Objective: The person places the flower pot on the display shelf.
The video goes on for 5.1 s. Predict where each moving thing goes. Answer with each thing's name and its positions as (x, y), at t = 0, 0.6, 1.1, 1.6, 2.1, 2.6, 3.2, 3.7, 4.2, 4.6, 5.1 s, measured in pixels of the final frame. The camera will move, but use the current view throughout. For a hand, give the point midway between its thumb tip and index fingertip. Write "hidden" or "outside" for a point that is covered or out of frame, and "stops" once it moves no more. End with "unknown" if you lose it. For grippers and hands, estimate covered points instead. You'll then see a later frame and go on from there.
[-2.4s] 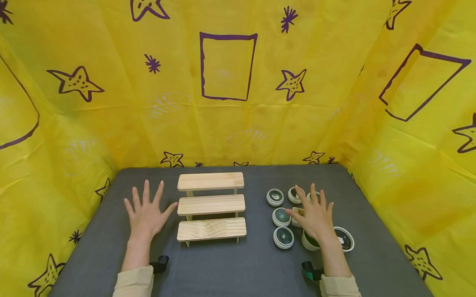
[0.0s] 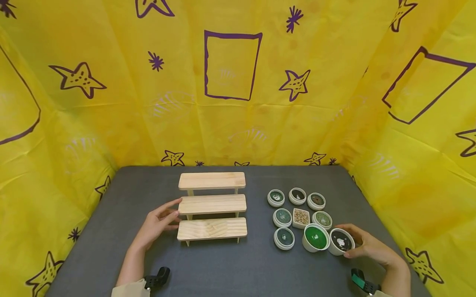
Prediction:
large white pot with black filling: (341, 242) (342, 239) (352, 227) (334, 209) (307, 195) (281, 182) (251, 171) (225, 170) (205, 170) (196, 169) (190, 170)
right hand: (339, 242) (340, 239) (350, 228) (331, 209) (304, 194) (276, 182) (246, 171) (220, 168) (199, 168) (189, 166) (184, 168)

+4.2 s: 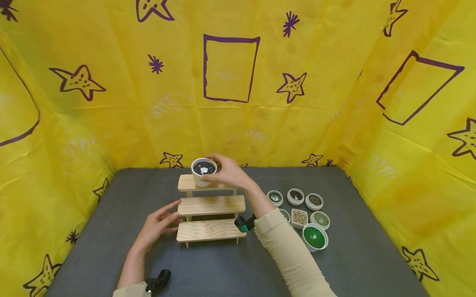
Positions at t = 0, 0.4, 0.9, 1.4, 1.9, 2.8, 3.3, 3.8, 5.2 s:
large white pot with black filling: (204, 171) (195, 170) (189, 171) stops
right hand: (199, 168) (189, 167) (184, 169) (184, 169) (190, 171) (232, 171) (254, 178) (287, 189) (315, 226)

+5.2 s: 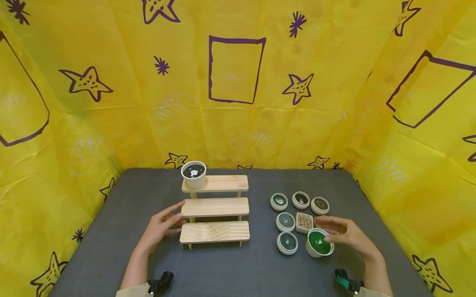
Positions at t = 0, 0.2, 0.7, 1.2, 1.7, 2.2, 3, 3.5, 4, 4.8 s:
large white pot with bright green filling: (319, 243) (319, 243) (319, 244) (319, 244) (319, 245) (319, 244) (315, 233) (307, 224) (296, 217) (279, 198)
right hand: (321, 230) (322, 233) (322, 238) (322, 242) (320, 245) (321, 243) (319, 233) (311, 222) (298, 215) (280, 195)

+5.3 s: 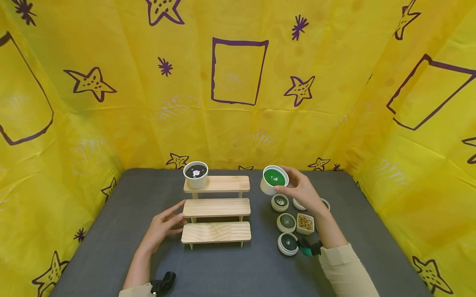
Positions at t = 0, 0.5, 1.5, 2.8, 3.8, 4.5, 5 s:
large white pot with bright green filling: (274, 180) (258, 175) (233, 173) (221, 174) stops
right hand: (273, 179) (257, 172) (232, 170) (220, 169) (226, 169) (246, 173) (260, 184)

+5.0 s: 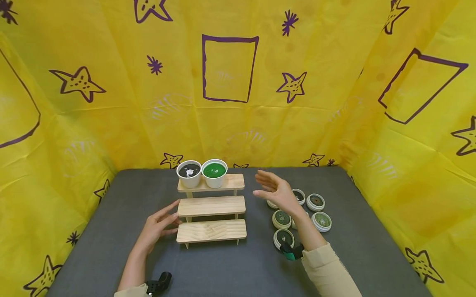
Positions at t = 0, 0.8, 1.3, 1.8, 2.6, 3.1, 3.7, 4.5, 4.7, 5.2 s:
small round white pot with dark teal filling: (283, 239) (283, 239) (283, 239) (283, 239) (282, 242) (281, 242) (280, 242) (276, 231) (274, 226) (265, 210)
right hand: (253, 182) (277, 209) (287, 225) (291, 235) (284, 242) (281, 244) (279, 244) (275, 234) (273, 229) (264, 213)

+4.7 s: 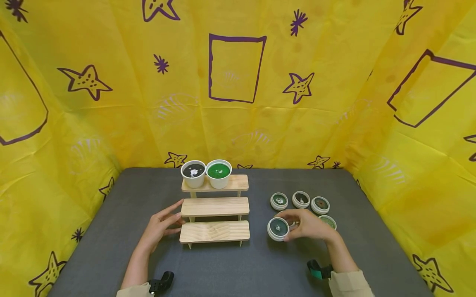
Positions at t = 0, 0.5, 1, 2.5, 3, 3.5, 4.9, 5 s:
small round white pot with dark teal filling: (278, 229) (270, 213) (261, 198) (244, 178) (242, 175) stops
right hand: (277, 232) (268, 215) (260, 201) (243, 178) (241, 175) (241, 174) (272, 182) (278, 184)

